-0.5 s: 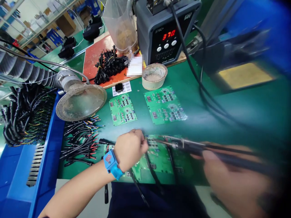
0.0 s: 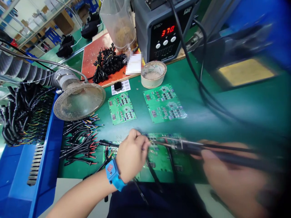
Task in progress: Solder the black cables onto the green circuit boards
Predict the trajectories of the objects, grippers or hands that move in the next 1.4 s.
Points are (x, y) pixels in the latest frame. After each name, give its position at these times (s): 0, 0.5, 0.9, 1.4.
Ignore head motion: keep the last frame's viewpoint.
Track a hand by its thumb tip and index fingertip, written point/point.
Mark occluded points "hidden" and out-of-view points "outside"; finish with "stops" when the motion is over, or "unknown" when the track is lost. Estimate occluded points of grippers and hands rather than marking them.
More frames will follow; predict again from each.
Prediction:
right hand: (200, 147)/(204, 148) (198, 147)/(206, 152) (209, 145)/(216, 150) (207, 146)/(212, 146)

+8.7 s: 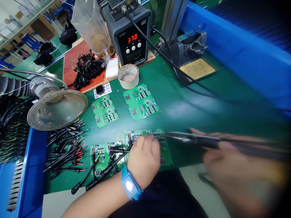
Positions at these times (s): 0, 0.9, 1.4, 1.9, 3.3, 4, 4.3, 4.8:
soldering iron: hidden (223, 148) (225, 145) (226, 142) (247, 107) (195, 66) (277, 19) (216, 43)
black cable: hidden hidden hidden hidden hidden (130, 135) (119, 124) (119, 124)
black cable: (118, 150) (118, 150) (118, 150) (118, 150) (118, 150) (118, 150) (127, 167) (120, 140)
left hand: (154, 146)/(158, 141) (155, 142)/(156, 144) (156, 139)/(156, 143) (156, 137)/(154, 141) (147, 138)/(146, 143) (126, 128)/(132, 124) (123, 161)/(121, 144) (123, 163)/(121, 139)

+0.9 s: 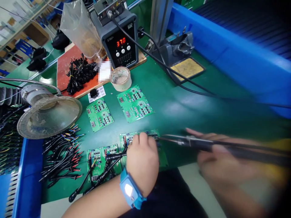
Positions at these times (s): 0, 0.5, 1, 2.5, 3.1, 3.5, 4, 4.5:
soldering iron: (214, 147) (215, 143) (217, 140) (232, 105) (181, 67) (252, 20) (201, 43) (201, 43)
green circuit board with cables: (145, 148) (145, 148) (145, 148) (145, 148) (145, 148) (145, 148) (145, 148) (134, 151)
black cable: hidden hidden hidden hidden (122, 139) (110, 128) stops
black cable: (115, 156) (115, 156) (115, 156) (115, 156) (115, 156) (123, 171) (115, 143) (109, 121)
left hand: (149, 144)/(151, 146) (150, 141)/(151, 144) (150, 138)/(149, 143) (141, 140)/(141, 145) (120, 131)/(125, 127) (118, 164)/(116, 148) (119, 166)/(117, 142) (108, 141)/(111, 125)

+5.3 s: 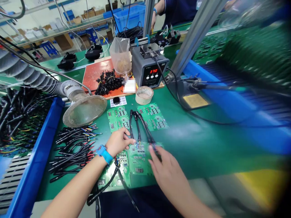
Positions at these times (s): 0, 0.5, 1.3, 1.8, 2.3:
green circuit board with cables: (145, 159) (151, 159) stops
black cable: (97, 200) (97, 200) (94, 194) (93, 190) (108, 139)
left hand: (136, 140)/(129, 137) (110, 157)/(115, 152) (102, 180)/(105, 161) (98, 176)/(99, 155) (105, 161)/(104, 151)
right hand: (151, 160)/(150, 147) (134, 164)/(129, 154) (115, 168)/(114, 151) (114, 183)/(113, 157) (122, 196)/(119, 156)

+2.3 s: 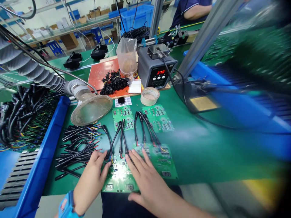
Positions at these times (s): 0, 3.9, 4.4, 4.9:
green circuit board with cables: (119, 174) (18, 159) (14, 159) (14, 159)
bare green circuit board: (123, 118) (123, 118) (125, 134) (128, 154)
bare green circuit board: (158, 119) hidden hidden (152, 144)
left hand: (110, 161)/(109, 151) outside outside outside

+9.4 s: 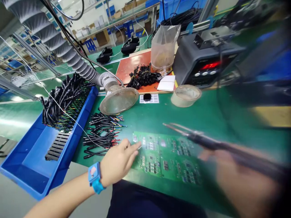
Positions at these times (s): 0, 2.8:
left hand: (136, 155)/(141, 144) (142, 153)/(146, 150)

